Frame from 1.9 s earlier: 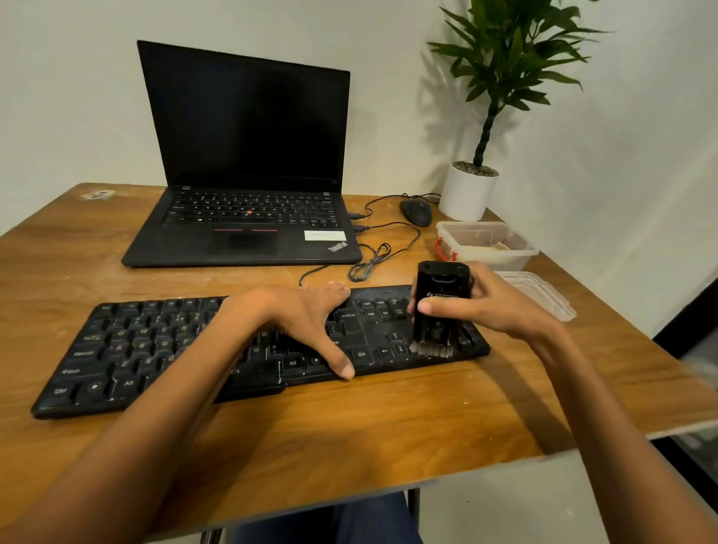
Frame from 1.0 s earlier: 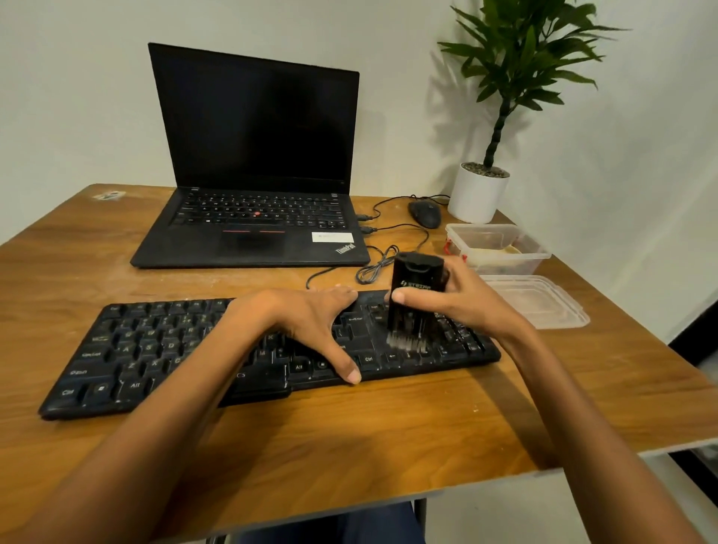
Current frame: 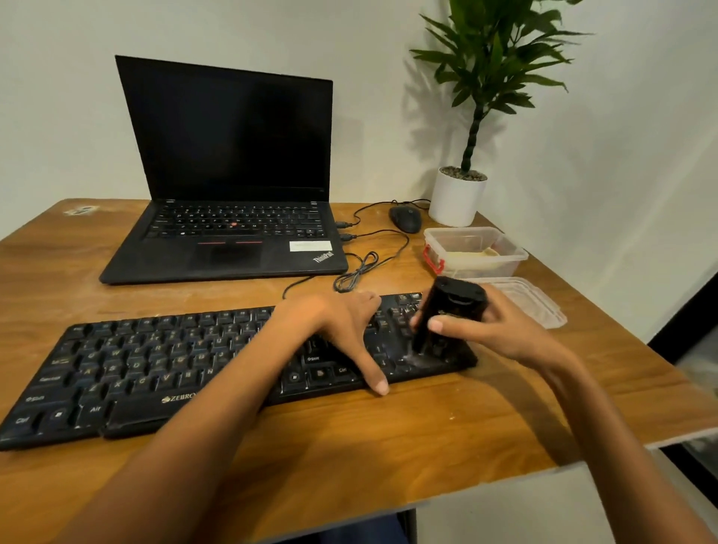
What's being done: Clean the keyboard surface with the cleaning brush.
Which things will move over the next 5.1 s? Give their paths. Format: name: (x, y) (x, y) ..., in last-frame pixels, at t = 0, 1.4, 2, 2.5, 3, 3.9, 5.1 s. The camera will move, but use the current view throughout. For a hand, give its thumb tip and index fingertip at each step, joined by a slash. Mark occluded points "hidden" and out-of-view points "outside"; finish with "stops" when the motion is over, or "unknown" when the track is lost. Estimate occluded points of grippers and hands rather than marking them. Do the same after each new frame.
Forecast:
black cleaning brush: (448, 316) (434, 295) (433, 285) (448, 304) (470, 303) (463, 281) (414, 279)
left hand: (388, 383)/(385, 297) (401, 376)/(389, 294) (401, 380)/(392, 294) (401, 379)/(389, 292) (401, 377)/(389, 288) (401, 377)/(388, 288) (403, 376)/(395, 286)
right hand: (428, 322)/(419, 302) (419, 290)/(411, 278) (417, 296)/(403, 276) (436, 314)/(417, 300) (464, 311)/(440, 300) (448, 292)/(432, 274) (401, 283)/(396, 265)

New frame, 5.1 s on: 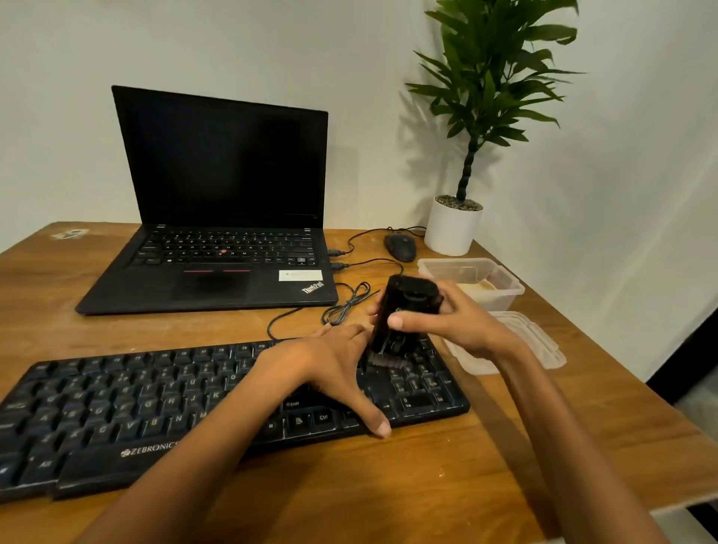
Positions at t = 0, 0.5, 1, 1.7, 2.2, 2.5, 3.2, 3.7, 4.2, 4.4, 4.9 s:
black cleaning brush: (403, 319) (405, 321) (442, 305) (441, 308) (436, 295) (432, 289) (435, 285) (411, 288) (433, 290) (399, 299) (424, 306)
left hand: (389, 425)/(384, 322) (389, 425)/(381, 321) (392, 423)/(381, 325) (399, 427)/(389, 344) (414, 429)/(406, 341) (416, 426)/(409, 344) (420, 394)/(405, 322) (414, 397)/(402, 327) (412, 401)/(397, 329) (409, 401)/(394, 331) (404, 424)/(387, 339)
right hand: (388, 322)/(384, 303) (393, 330)/(389, 308) (421, 297)/(422, 286) (420, 308)/(422, 290) (414, 292)/(413, 274) (407, 288)/(411, 270) (414, 283)/(416, 266) (392, 286)/(396, 273) (409, 287)/(411, 270) (382, 300)/(383, 283) (399, 305)/(400, 285)

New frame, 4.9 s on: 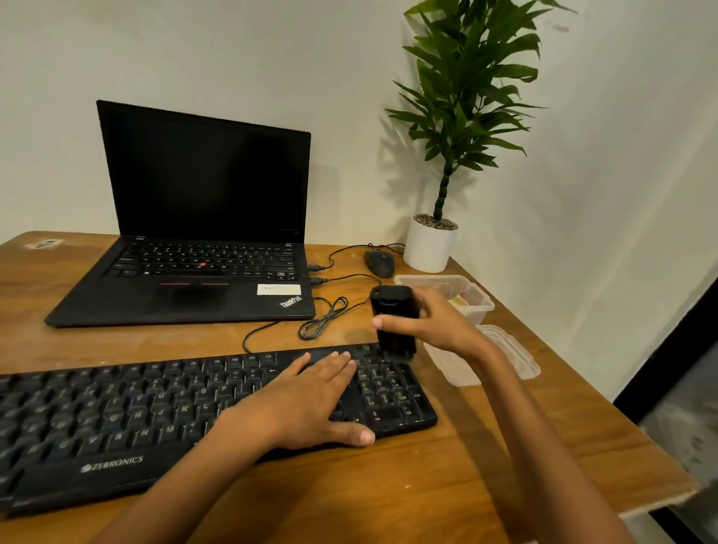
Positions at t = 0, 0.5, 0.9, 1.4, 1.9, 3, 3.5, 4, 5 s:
black cleaning brush: (395, 321) (366, 330) (363, 307) (380, 326) (405, 326) (447, 363) (328, 288) (277, 295) (328, 315)
left hand: (372, 436)/(360, 354) (369, 434)/(357, 359) (368, 434)/(358, 360) (369, 434)/(359, 360) (370, 437)/(360, 360) (371, 436)/(361, 359) (327, 327)/(313, 289) (263, 295)/(264, 289) (322, 341)/(300, 287)
right hand: (371, 320)/(373, 300) (347, 327)/(349, 310) (347, 302)/(350, 289) (363, 319)/(361, 311) (384, 320)/(385, 306) (440, 359)/(422, 332) (333, 267)/(332, 258) (316, 271)/(288, 272) (365, 293)/(345, 296)

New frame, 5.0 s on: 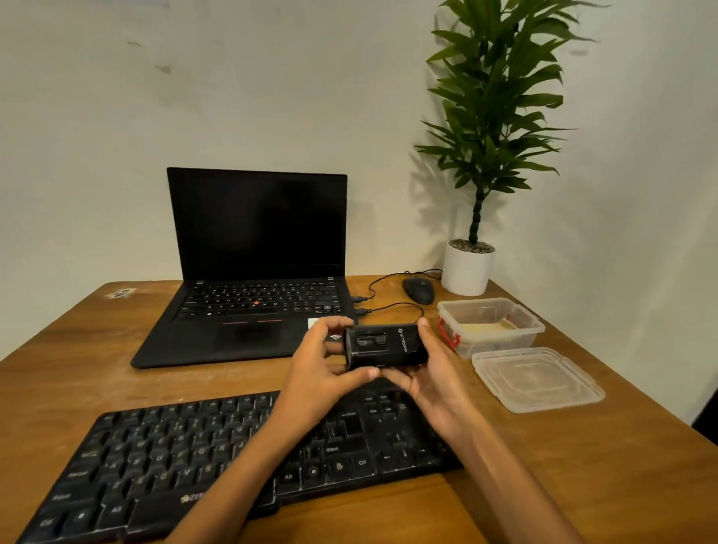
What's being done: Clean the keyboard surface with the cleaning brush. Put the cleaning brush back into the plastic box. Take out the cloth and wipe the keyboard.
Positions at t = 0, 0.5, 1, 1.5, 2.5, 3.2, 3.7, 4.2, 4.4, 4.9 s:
black cleaning brush: (385, 345) (552, 389) (578, 414) (579, 416) (566, 417) stops
yellow cloth: (486, 329) (486, 329) (486, 329) (486, 329) (477, 331) (482, 315) (439, 292) (303, 400) (295, 413) (297, 411)
left hand: (381, 371)/(356, 320) (561, 417)/(518, 366) (595, 436)/(543, 390) (577, 386)/(525, 354) (479, 329)/(467, 318) (477, 290)/(472, 294) (428, 250)/(416, 254) (277, 349)/(261, 361) (265, 378)/(250, 382) (260, 374)/(253, 381)
right hand: (417, 321)/(397, 326) (582, 357)/(569, 362) (603, 388)/(596, 393) (593, 365)/(593, 365) (483, 326)/(488, 312) (492, 296)/(487, 294) (457, 255)/(454, 249) (318, 356)/(324, 351) (302, 376)/(315, 371) (313, 366)/(310, 351)

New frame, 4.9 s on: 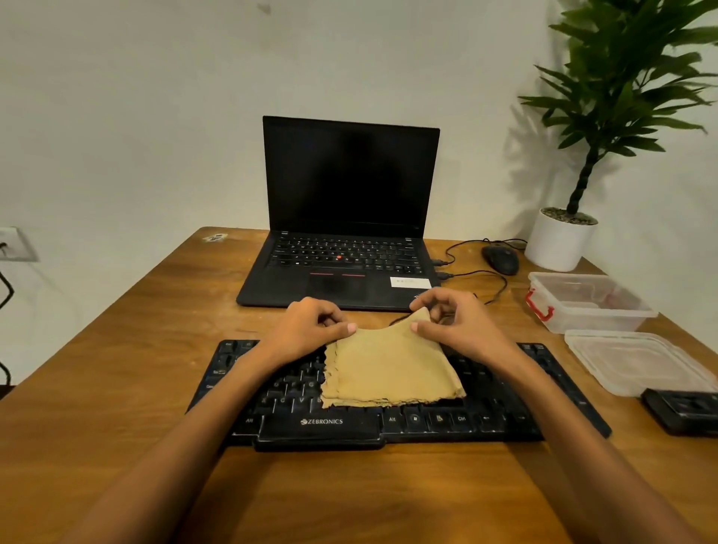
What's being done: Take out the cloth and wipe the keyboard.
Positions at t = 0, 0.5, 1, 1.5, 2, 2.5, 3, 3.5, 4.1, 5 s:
yellow cloth: (388, 363) (358, 372) (338, 363) (271, 334) (230, 348) (235, 366) (282, 335) (295, 364) (229, 416) (228, 428)
left hand: (356, 324)/(349, 330) (336, 311)/(340, 329) (334, 310)/(335, 315) (258, 318)/(259, 319) (211, 346)/(231, 333) (215, 344)/(230, 327) (202, 378)/(225, 341) (200, 379)/(222, 346) (200, 386)/(224, 360) (205, 395)/(231, 363)
right hand: (409, 324)/(407, 308) (325, 322)/(333, 313) (302, 339)/(320, 303) (288, 342)/(264, 307) (248, 348)/(210, 332) (262, 359)/(210, 361) (295, 328)/(258, 327) (316, 345)/(265, 362) (257, 403)/(193, 407) (252, 417)/(194, 417)

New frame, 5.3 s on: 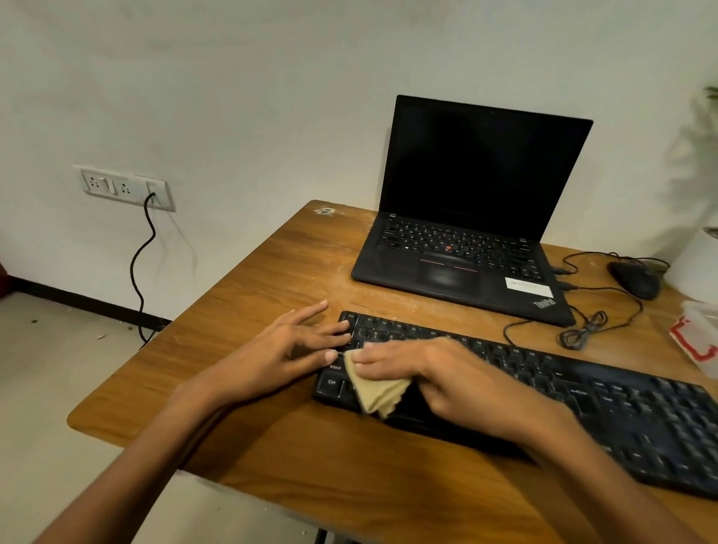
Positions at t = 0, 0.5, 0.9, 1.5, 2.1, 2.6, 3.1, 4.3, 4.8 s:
yellow cloth: (377, 384) (380, 369) (390, 368) (382, 347) (436, 335) (454, 330) (409, 367) (421, 400) (458, 372)
left hand: (341, 358)/(360, 339) (361, 357)/(373, 321) (371, 370)/(381, 316) (371, 369)/(380, 317) (375, 361)/(379, 311) (375, 360)/(380, 310) (376, 357)/(383, 308) (380, 365)/(395, 324) (377, 370)/(395, 334)
right hand: (397, 378)/(351, 356) (401, 364)/(355, 343) (413, 368)/(374, 347) (402, 352)/(370, 336) (455, 337)/(420, 320) (473, 324)/(432, 312) (430, 366)/(389, 343) (442, 395)/(400, 372) (476, 379)/(442, 351)

